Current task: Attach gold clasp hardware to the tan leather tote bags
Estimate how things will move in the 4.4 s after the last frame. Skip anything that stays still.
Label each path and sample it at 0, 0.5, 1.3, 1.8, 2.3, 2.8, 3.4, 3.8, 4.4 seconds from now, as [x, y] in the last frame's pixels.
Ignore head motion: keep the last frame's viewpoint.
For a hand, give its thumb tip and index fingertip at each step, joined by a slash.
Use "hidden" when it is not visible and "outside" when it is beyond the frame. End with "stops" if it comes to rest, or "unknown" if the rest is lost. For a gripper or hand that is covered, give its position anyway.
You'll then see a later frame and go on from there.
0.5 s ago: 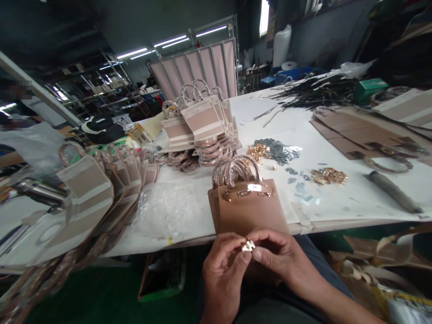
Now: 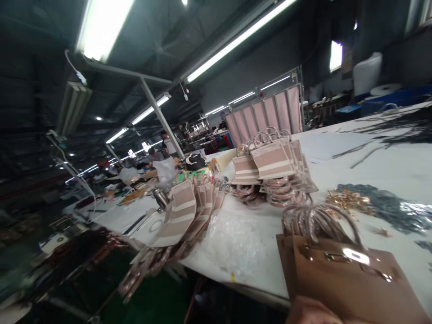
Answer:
tan leather tote bag panel: [354, 288] [353, 289] [360, 313] [356, 309] [352, 306] stops
small gold clasp lock: hidden hidden [360, 249] [342, 247] hidden hidden hidden hidden hidden

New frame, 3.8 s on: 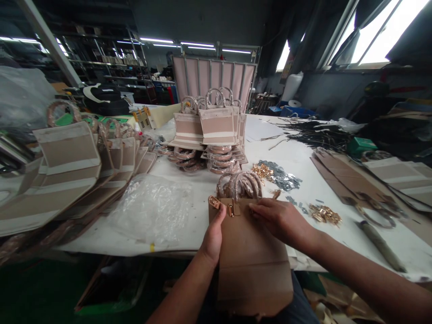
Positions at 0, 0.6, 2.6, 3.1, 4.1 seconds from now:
tan leather tote bag panel: [253, 253] [253, 254] [310, 142] [216, 135] [219, 134]
tan leather tote bag panel: hidden hidden hidden [232, 192] [251, 231]
left hand: [227, 203]/[239, 199] [226, 205]/[239, 200] [214, 228]/[210, 191] [206, 158]/[197, 153] [213, 209]/[209, 200]
right hand: [256, 213]/[249, 210] [253, 212]/[248, 214] [335, 75]/[340, 39] [231, 123]/[234, 113] [273, 190]/[265, 190]

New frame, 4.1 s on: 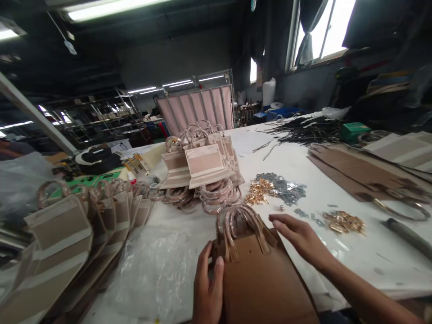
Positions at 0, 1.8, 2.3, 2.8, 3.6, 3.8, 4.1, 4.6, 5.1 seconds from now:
tan leather tote bag panel: [263, 283] outside outside outside outside outside outside [279, 300] outside
gold strap bracket: hidden hidden [246, 273] [242, 272] [239, 271] [243, 266] [243, 267] [238, 259] [250, 269]
left hand: [217, 258]/[212, 244] [230, 281]/[226, 270] [226, 275]/[231, 266] [228, 280]/[232, 278] [232, 274]/[237, 270] [232, 271]/[236, 266] [232, 259]/[232, 254] [234, 256]/[229, 252] [249, 273]/[237, 249]

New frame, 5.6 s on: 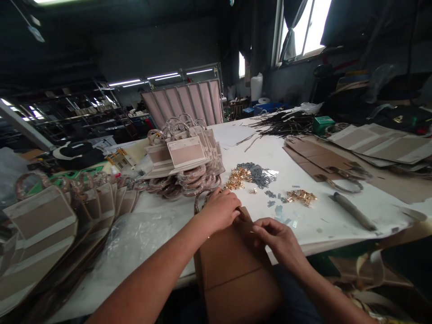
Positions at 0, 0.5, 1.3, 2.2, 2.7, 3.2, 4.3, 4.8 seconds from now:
tan leather tote bag panel: [233, 265] [234, 268] [238, 266] [240, 268] [240, 272] [241, 277] [238, 260] [238, 275]
gold strap bracket: [252, 230] [239, 225] [249, 214] [246, 218] [249, 218] [245, 215] [235, 215] [241, 221]
left hand: [238, 213]/[240, 210] [253, 214]/[253, 206] [240, 224]/[237, 210] [241, 222]/[235, 213] [240, 219]/[233, 217] [238, 221]/[233, 223] [227, 211]/[228, 215] [248, 274]/[245, 262]
right hand: [253, 227]/[253, 227] [241, 228]/[235, 225] [252, 215]/[252, 218] [249, 220]/[244, 217] [252, 224]/[248, 221] [253, 227]/[249, 227] [238, 219]/[237, 207] [253, 195]/[253, 193]

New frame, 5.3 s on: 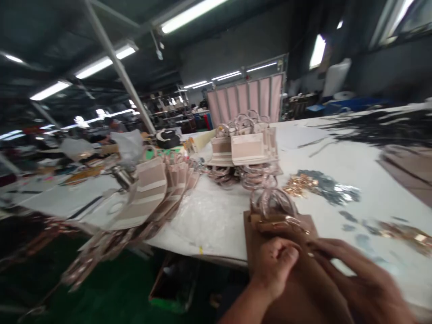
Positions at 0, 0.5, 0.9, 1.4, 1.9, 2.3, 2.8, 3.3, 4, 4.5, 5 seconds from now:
small gold clasp lock: [311, 252] [309, 251] [308, 251] [313, 253] [317, 256] [315, 255] [312, 250] [294, 239] [298, 223] [295, 226] [298, 219]
left hand: [298, 252]/[302, 252] [308, 253]/[306, 255] [306, 255]/[303, 252] [308, 255]/[306, 251] [310, 257]/[310, 256] [311, 260]/[312, 256] [304, 254]/[306, 248] [271, 242]/[259, 228] [261, 215]/[268, 220] [258, 214]/[279, 220] [253, 213]/[272, 216]
right hand: [328, 262]/[322, 242] [314, 260]/[303, 246] [317, 257]/[317, 253] [317, 258]/[317, 262] [326, 264]/[322, 267] [318, 253]/[314, 263] [317, 256]/[307, 249] [293, 243]/[292, 245] [298, 227]/[294, 223] [300, 228]/[291, 223] [300, 221]/[294, 216]

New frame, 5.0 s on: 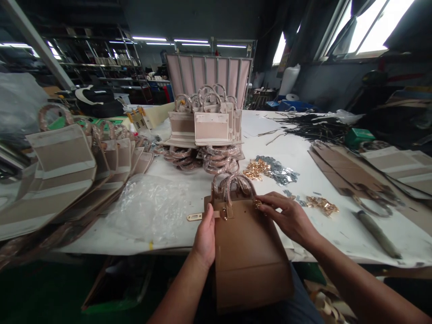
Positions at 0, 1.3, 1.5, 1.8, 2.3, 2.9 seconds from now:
right hand: [259, 206]/[252, 202] [249, 210]/[242, 208] [248, 209]/[242, 209] [247, 211]/[242, 211] [245, 212]/[244, 215] [246, 214]/[244, 215]

